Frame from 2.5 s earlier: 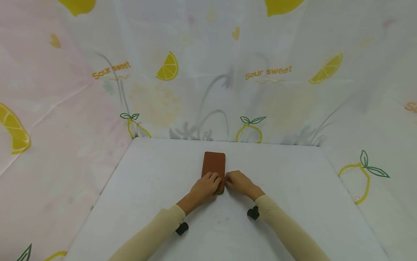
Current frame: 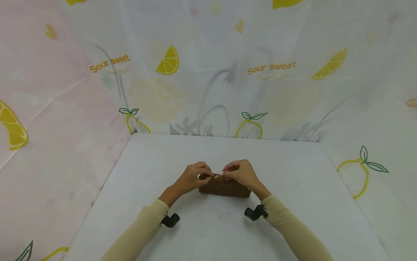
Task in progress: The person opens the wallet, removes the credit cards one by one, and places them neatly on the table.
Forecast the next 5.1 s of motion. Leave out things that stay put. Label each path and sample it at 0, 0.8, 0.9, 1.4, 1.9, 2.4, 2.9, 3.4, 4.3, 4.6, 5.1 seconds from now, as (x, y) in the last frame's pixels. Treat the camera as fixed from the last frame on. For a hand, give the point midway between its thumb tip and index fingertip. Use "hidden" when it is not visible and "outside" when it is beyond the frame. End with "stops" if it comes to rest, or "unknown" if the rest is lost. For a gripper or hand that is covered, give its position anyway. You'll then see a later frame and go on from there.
right hand: (221, 173) (241, 173) (244, 174) (256, 179) (253, 189) (251, 188) (238, 175) (239, 170) (216, 173) stops

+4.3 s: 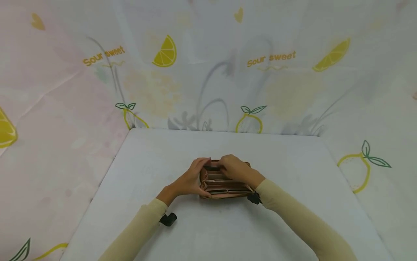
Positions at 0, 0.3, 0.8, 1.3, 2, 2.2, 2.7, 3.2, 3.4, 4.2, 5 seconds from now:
black VIP card with white lettering: (214, 168) (215, 168) (213, 167) (213, 168) (210, 165) (211, 165) (218, 155) (246, 142) (258, 150) (266, 163) (266, 163)
right hand: (214, 168) (215, 169) (212, 169) (212, 169) (212, 163) (211, 165) (218, 154) (248, 142) (260, 151) (269, 164) (268, 166)

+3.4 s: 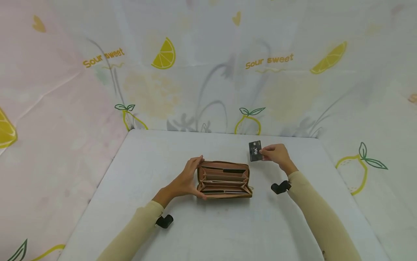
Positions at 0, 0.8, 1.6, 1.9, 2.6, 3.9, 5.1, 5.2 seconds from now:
black VIP card with white lettering: (256, 151) (265, 164) stops
plain black card: (234, 171) (234, 171) (234, 171) (234, 171) (232, 170) (232, 168) (236, 157) (237, 156)
right hand: (258, 152) (268, 165) (266, 167) (255, 153) (227, 171) (229, 168) (237, 155) (238, 154)

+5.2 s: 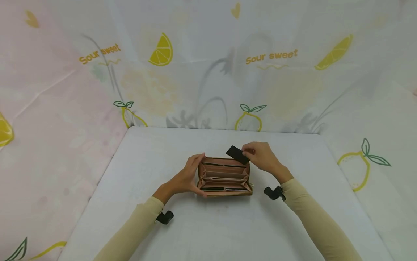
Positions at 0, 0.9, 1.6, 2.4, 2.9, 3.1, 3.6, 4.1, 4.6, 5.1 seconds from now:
plain black card: (238, 154) (278, 159) (277, 162) stops
right hand: (239, 152) (281, 159) (280, 164) (277, 164) (269, 160) (254, 153) (229, 166) stops

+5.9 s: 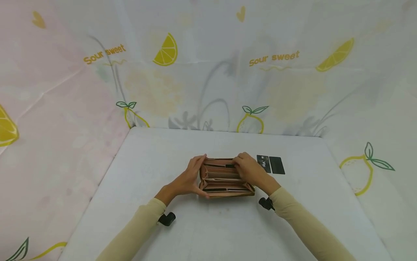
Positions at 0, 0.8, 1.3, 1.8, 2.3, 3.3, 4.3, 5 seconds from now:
black card with small logo: (233, 166) (235, 163) (238, 154) (263, 147) (289, 161) (286, 165) stops
right hand: (231, 165) (232, 161) (239, 152) (266, 145) (292, 159) (289, 165) (279, 158) (220, 165)

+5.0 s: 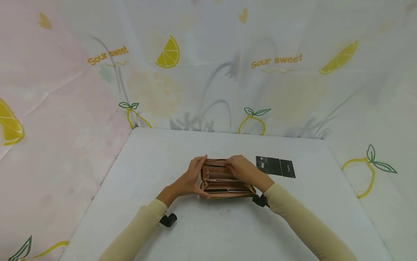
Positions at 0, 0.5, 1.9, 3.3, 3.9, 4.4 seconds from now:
plain black card: (216, 165) (216, 166) (216, 165) (280, 151) (303, 167) (300, 167)
right hand: (221, 166) (220, 168) (215, 164) (284, 150) (309, 168) (304, 169)

